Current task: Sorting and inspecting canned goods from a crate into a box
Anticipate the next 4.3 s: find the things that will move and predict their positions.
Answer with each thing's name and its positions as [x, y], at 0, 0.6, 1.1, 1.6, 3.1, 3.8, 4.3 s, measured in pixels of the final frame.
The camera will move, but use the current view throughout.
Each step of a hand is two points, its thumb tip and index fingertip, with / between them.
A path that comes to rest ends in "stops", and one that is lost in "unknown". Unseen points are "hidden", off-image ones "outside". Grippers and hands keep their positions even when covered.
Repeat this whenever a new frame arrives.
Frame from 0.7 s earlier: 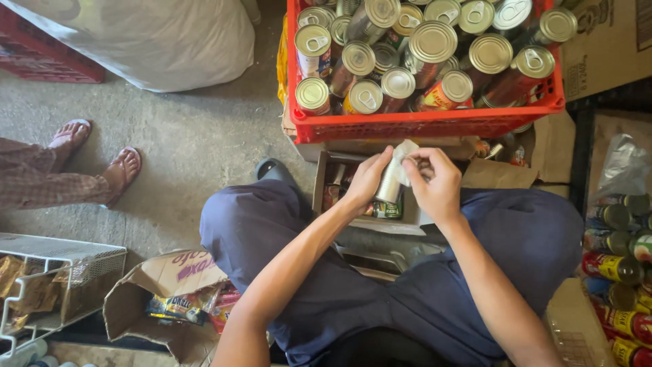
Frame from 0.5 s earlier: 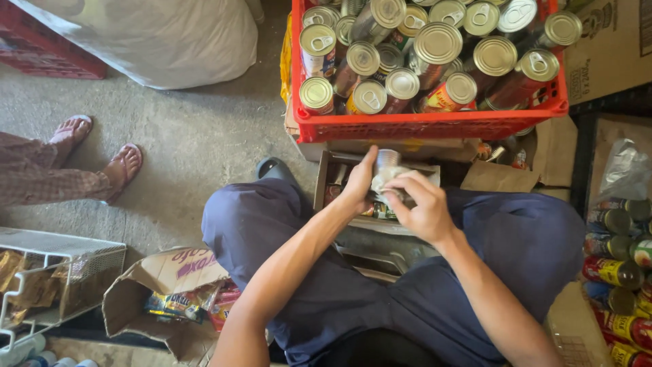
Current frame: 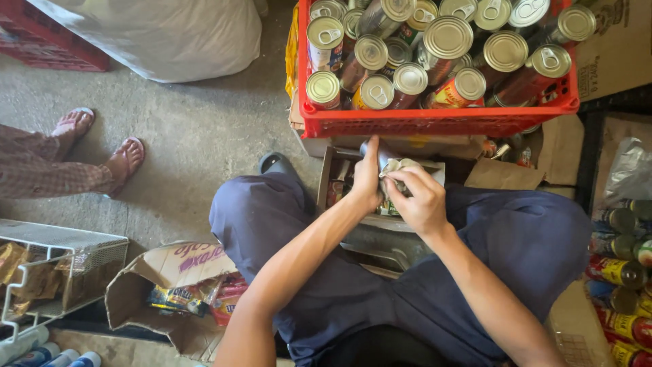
smooth silver can: [381, 160] [385, 159] [385, 155] [383, 157] [430, 173] hidden hidden
crumpled white wiping cloth: [398, 171] [423, 161] [409, 178] [421, 166] [424, 206] [480, 171] [436, 195]
left hand: [378, 138]/[386, 159] [380, 134]/[382, 157] [382, 134]/[386, 156] [370, 125]/[380, 145] [438, 159]/[417, 157] [430, 169]/[426, 176] [388, 219]/[380, 202]
right hand: [386, 175]/[387, 175] [412, 162]/[413, 164] [392, 177]/[397, 178] [417, 165]/[418, 169] [417, 191]/[418, 186] [507, 153]/[498, 158] [423, 191]/[436, 204]

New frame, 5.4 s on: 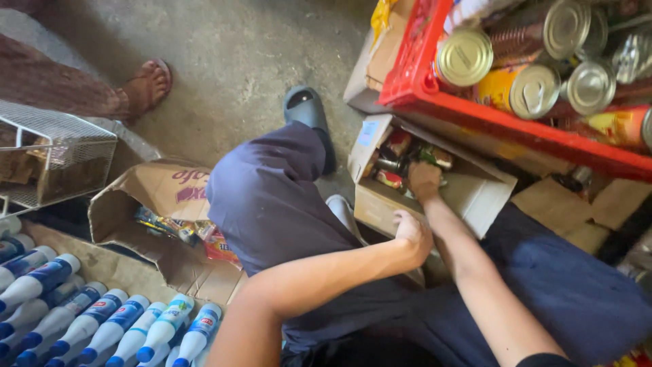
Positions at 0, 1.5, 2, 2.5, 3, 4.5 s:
crumpled white wiping cloth: hidden [521, 193] [510, 197] [514, 201] [505, 215] [532, 184]
left hand: [424, 237]/[419, 228] [501, 185]/[521, 154] [486, 176]/[519, 155] [466, 184]/[502, 162] [470, 188]/[503, 168] [513, 163]/[515, 164]
right hand: [416, 172]/[417, 177] [512, 212]/[519, 203] [504, 201]/[516, 195] [521, 189]/[526, 187] [514, 204]/[522, 204] [522, 191]/[529, 192]

